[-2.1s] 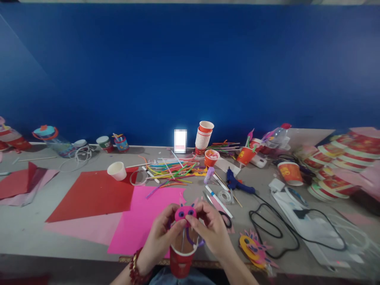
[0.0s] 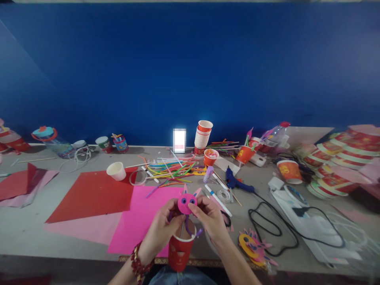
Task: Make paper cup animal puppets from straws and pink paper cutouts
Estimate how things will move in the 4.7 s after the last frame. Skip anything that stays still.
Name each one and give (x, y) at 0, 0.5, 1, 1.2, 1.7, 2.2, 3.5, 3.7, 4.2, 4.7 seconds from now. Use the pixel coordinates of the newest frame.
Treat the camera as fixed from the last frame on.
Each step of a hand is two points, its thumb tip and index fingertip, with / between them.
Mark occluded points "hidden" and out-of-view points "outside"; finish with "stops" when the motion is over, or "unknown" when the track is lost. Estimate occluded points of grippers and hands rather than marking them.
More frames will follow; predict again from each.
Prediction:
left hand: (188, 213)/(189, 204) (186, 209)/(186, 209) (185, 210)/(185, 214) (185, 212)/(187, 212) (184, 214)/(182, 218) (184, 216)/(188, 208) (188, 212)/(190, 206) (188, 212)/(190, 207) (186, 209)/(185, 216) (187, 211)/(190, 206)
right hand: (190, 203)/(193, 210) (188, 205)/(192, 213) (184, 210)/(188, 210) (184, 209)/(189, 210) (184, 206)/(187, 209) (190, 203)/(192, 205) (189, 200)/(193, 204) (189, 200)/(193, 202) (184, 205)/(187, 207) (190, 201)/(190, 200)

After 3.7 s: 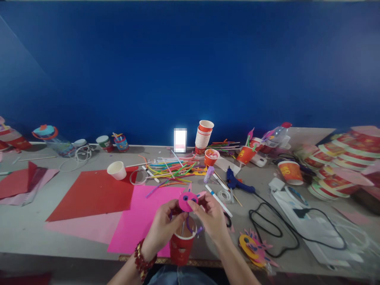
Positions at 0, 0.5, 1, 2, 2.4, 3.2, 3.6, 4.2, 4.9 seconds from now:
left hand: (189, 212)/(191, 207) (187, 209)/(186, 217) (188, 211)/(191, 206) (190, 216)/(191, 211) (191, 214)/(192, 208) (189, 210)/(191, 210) (189, 212)/(192, 206) (192, 216)/(194, 210) (189, 212)/(189, 216)
right hand: (190, 200)/(193, 202) (184, 205)/(188, 207) (191, 201)/(190, 201) (189, 204)/(194, 205) (190, 203)/(194, 203) (188, 205)/(192, 206) stops

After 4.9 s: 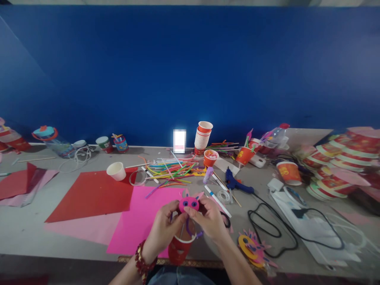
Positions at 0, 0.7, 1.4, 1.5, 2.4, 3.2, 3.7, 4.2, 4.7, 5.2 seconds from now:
red paper cup puppet with pink bunny head: (183, 235) (183, 234) (186, 230) (187, 225) (186, 226) (186, 223) (181, 229) (183, 232) stops
blue hot glue gun: (234, 183) (234, 183) (234, 183) (234, 183) (234, 183) (234, 183) (233, 182) (231, 179) (246, 193) (222, 212)
left hand: (187, 213)/(188, 216) (187, 213)/(187, 216) (185, 209)/(184, 201) (183, 207)/(182, 198) (183, 203)/(184, 194) (175, 217)/(175, 199) (174, 216)/(177, 204) (177, 218)/(180, 205) (175, 217)/(179, 205) (175, 221)/(180, 207)
right hand: (186, 207)/(189, 207) (184, 209)/(187, 204) (205, 209)/(193, 198) (198, 233)/(190, 199) (187, 243)/(189, 201) (184, 236)/(190, 211) (237, 189)/(233, 179) (239, 184)/(233, 176) (232, 195)/(230, 195) (214, 214)/(213, 215)

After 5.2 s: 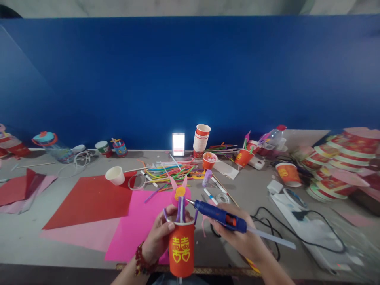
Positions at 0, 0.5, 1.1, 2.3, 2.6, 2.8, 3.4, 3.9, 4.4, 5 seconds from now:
red paper cup puppet with pink bunny head: (181, 240) (181, 241) (180, 241) (181, 242) (181, 241) (182, 238) (183, 236) (184, 231) (184, 220) (191, 223)
blue hot glue gun: (220, 215) (218, 215) (218, 214) (219, 218) (219, 224) (232, 224) (235, 180) (237, 184) stops
left hand: (173, 226)/(179, 211) (173, 225)/(178, 210) (173, 224)/(178, 211) (172, 225)/(177, 211) (173, 224)/(177, 211) (175, 223)/(177, 209) (179, 227)/(180, 208) (183, 230)/(182, 206) (187, 220)/(183, 204) (180, 235)/(169, 205)
right hand: (212, 217)/(212, 219) (212, 215)/(214, 221) (209, 215)/(211, 220) (211, 218)/(216, 225) (211, 224)/(219, 230) (218, 226)/(218, 222) (241, 185)/(236, 178) (229, 195)/(232, 204) (185, 217)/(187, 207) (197, 219)/(195, 217)

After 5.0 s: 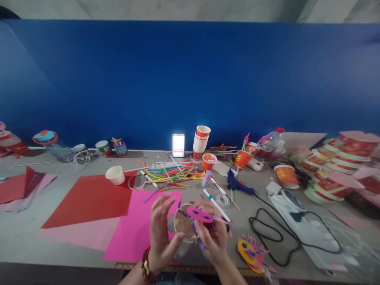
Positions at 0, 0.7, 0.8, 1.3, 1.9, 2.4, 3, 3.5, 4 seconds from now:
red paper cup puppet with pink bunny head: (191, 222) (194, 235) stops
left hand: (180, 234)/(169, 204) (186, 228)/(193, 216) (186, 228)/(193, 216) (187, 230)/(193, 216) (188, 231)/(193, 218) (187, 231)/(193, 218) (187, 231)/(192, 218) (188, 232)/(192, 219) (194, 254)/(188, 214)
right hand: (197, 218)/(195, 216) (194, 244)/(194, 232) (195, 241)/(195, 237) (197, 239)/(196, 243) (197, 241)/(197, 242) (196, 243)/(197, 243) (199, 243)/(197, 243) (197, 245)/(198, 243) (196, 246)/(197, 240)

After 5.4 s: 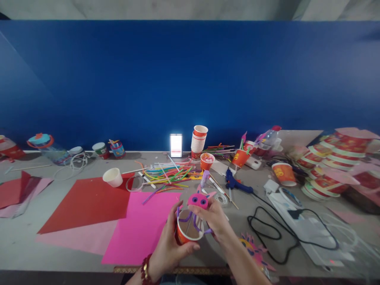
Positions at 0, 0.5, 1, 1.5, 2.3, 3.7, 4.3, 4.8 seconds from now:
red paper cup puppet with pink bunny head: (190, 223) (187, 219) (188, 218) (186, 223) (185, 221) (176, 218) (147, 215) (125, 213)
left hand: (197, 248)/(180, 202) (194, 239)/(177, 197) (195, 236)/(176, 197) (187, 232)/(177, 202) (187, 231)/(178, 201) (184, 225)/(174, 201) unknown
right hand: (188, 206)/(190, 206) (191, 207)/(192, 199) (188, 200)/(188, 198) (200, 240)/(191, 229) (197, 232)/(191, 225) (190, 209)/(186, 204) (176, 228)/(173, 226) (180, 234)/(174, 230)

